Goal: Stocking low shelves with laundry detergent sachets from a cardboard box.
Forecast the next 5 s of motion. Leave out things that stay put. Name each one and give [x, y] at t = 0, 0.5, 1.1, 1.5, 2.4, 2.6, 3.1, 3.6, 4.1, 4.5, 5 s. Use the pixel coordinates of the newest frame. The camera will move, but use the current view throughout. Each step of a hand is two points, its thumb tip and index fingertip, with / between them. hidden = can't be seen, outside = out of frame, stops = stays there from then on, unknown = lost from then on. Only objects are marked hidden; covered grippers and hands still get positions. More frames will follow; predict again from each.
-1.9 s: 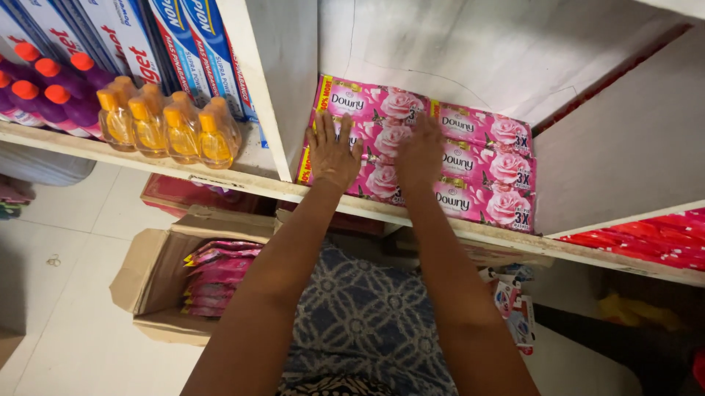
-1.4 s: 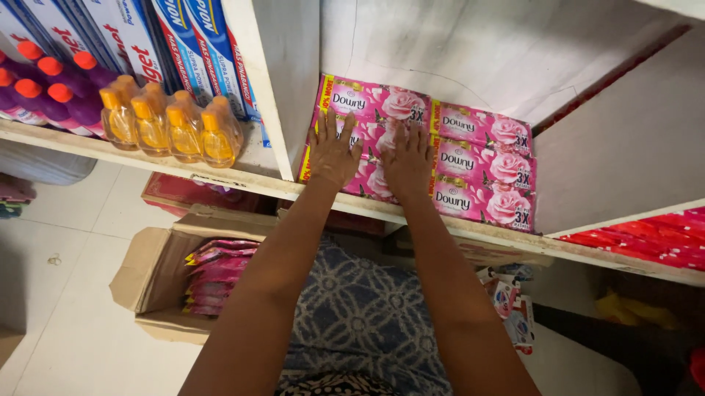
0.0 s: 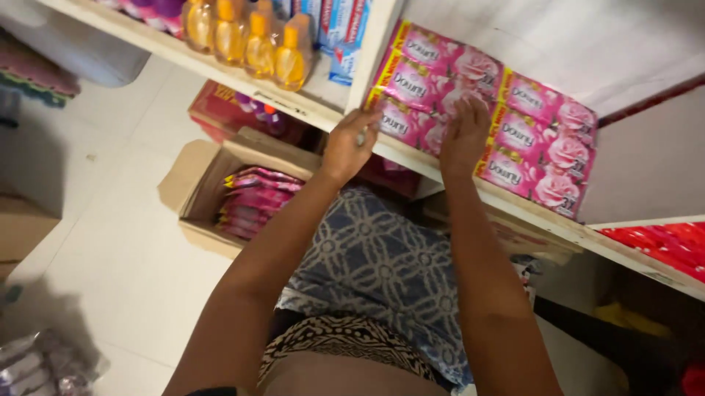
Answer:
pink Downy sachet pack: hidden hidden hidden hidden hidden hidden hidden [266, 198] [268, 220] [255, 214] [256, 212]
left hand: [373, 126]/[379, 115] [414, 117]/[425, 76] [421, 102]/[418, 64] [386, 157]/[393, 136] [233, 197]/[232, 196] [232, 198]/[232, 196] [233, 200]/[233, 200] [257, 219]/[262, 196] [247, 215]/[243, 209] [226, 201]/[227, 198] [218, 195]/[231, 196]
right hand: [456, 118]/[462, 100] [456, 105]/[470, 81] [445, 107]/[461, 83] [444, 107]/[454, 83] [282, 200]/[279, 193] [268, 209]/[270, 207] [289, 223]/[288, 216] [282, 220]/[274, 217] [299, 192]/[293, 201] [297, 198]/[291, 198] [289, 198]/[292, 197]

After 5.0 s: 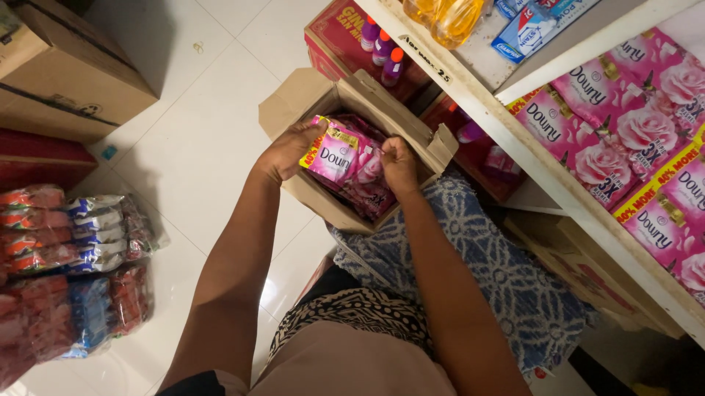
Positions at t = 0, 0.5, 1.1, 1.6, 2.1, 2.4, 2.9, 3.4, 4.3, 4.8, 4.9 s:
pink Downy sachet pack: [346, 154] [351, 140] [366, 141] [367, 121] [361, 111] [379, 125] [421, 133] [452, 148] [653, 187] [588, 154] [588, 153]
left hand: [324, 125]/[332, 129] [306, 127]/[333, 111] [345, 126]/[362, 120] [323, 110]/[356, 93] [318, 103]/[327, 88] [322, 106]/[325, 91] [352, 120]/[359, 114] [391, 129]/[401, 131] [596, 118]/[592, 109] [561, 81]/[556, 79] [555, 83]/[553, 79]
right hand: [378, 151]/[382, 151] [383, 143]/[380, 142] [387, 131]/[384, 136] [443, 144]/[408, 118] [423, 139]/[418, 132] [440, 145]/[433, 138] [527, 147]/[510, 119] [498, 158]/[494, 141] [670, 239]/[672, 242] [612, 193]/[609, 199] [617, 190]/[615, 193]

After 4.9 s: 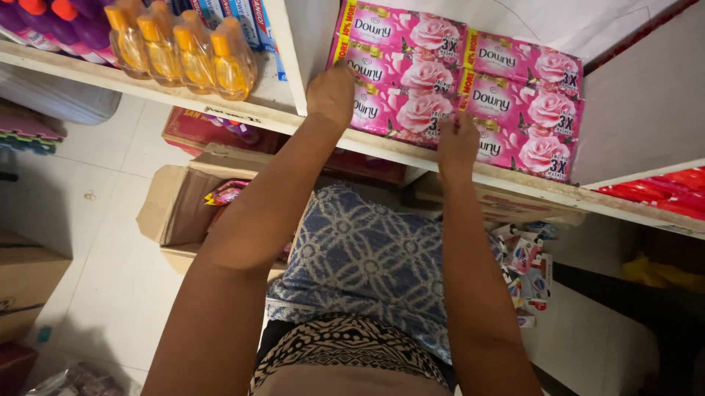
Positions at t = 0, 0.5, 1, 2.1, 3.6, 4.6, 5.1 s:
pink Downy sachet pack: [394, 111] [390, 115] [388, 114] [381, 117] stops
left hand: [341, 77]/[341, 75] [341, 82]/[326, 54] [367, 119]/[351, 86] [363, 121]/[360, 88] [391, 61]/[388, 28] [390, 61]/[384, 30] [233, 229]/[232, 230]
right hand: [445, 120]/[447, 122] [440, 121]/[447, 127] [439, 124]/[450, 117] [398, 88]/[412, 53] [401, 69]/[414, 41] [403, 91]/[416, 56] [407, 101]/[414, 71]

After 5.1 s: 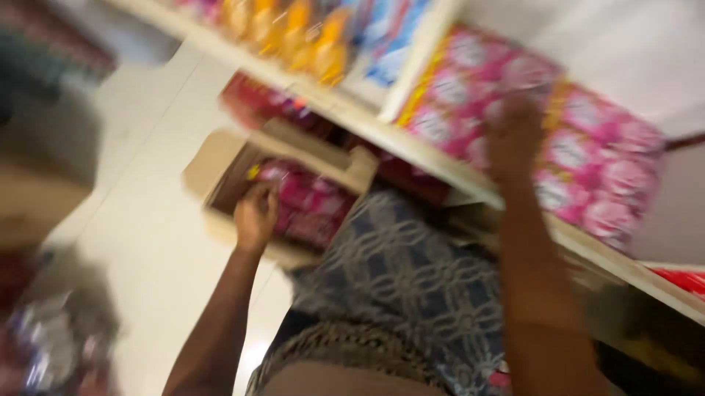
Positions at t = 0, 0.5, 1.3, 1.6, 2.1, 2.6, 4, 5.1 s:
pink Downy sachet pack: hidden hidden hidden hidden hidden [283, 165] [445, 215] [507, 228]
left hand: [275, 190]/[274, 190] [264, 197]/[263, 192] [262, 224]/[248, 203] [264, 229]/[248, 204] [263, 223]/[253, 203] [284, 177]/[284, 159] [432, 190]/[449, 176] [456, 198]/[463, 200]

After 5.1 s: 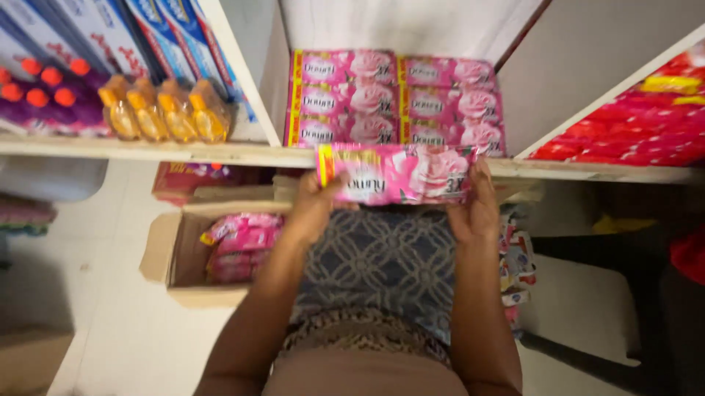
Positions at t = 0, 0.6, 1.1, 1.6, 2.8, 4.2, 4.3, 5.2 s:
pink Downy sachet pack: [397, 175] [392, 184] [394, 165] [421, 145] [429, 160] [453, 51] stops
left hand: [345, 172]/[354, 172] [328, 157]/[339, 154] [351, 171]/[363, 156] [361, 148]/[377, 138] [365, 139]/[375, 150] [398, 59]/[402, 55] [397, 55]/[401, 53] [398, 58]/[391, 39]
right hand: [474, 167]/[467, 147] [458, 178]/[456, 179] [465, 158]/[455, 148] [455, 167]/[451, 166] [478, 172]/[476, 162] [493, 61]/[492, 66] [493, 55]/[491, 60] [485, 58]/[490, 51]

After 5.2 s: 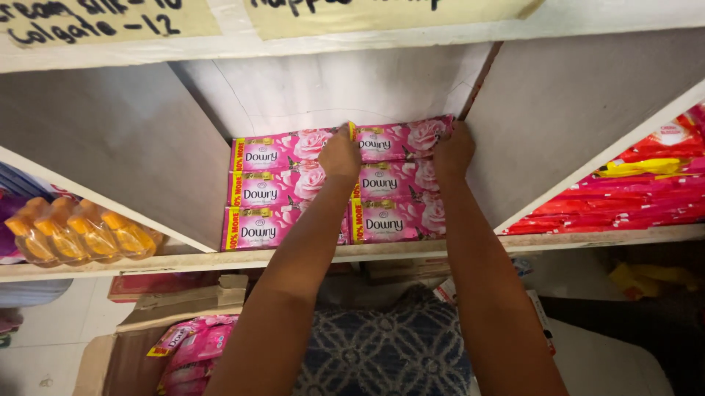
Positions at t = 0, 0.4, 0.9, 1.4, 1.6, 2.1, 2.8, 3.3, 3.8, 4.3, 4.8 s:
left hand: [355, 144]/[345, 126] [351, 146]/[350, 126] [395, 165]/[389, 140] [393, 167]/[383, 141] [391, 169]/[380, 143] [389, 167]/[375, 140] [382, 166]/[370, 142] [352, 192]/[351, 174] [203, 335]/[202, 328] [217, 353]/[208, 347] [202, 327]/[189, 314]
right hand: [447, 133]/[451, 125] [430, 141]/[438, 125] [406, 149]/[418, 126] [402, 151]/[415, 126] [403, 150]/[417, 124] [407, 153]/[423, 129] [407, 158]/[413, 135] [412, 164]/[414, 154] [288, 256]/[276, 251] [217, 334]/[207, 323] [227, 328]/[214, 312]

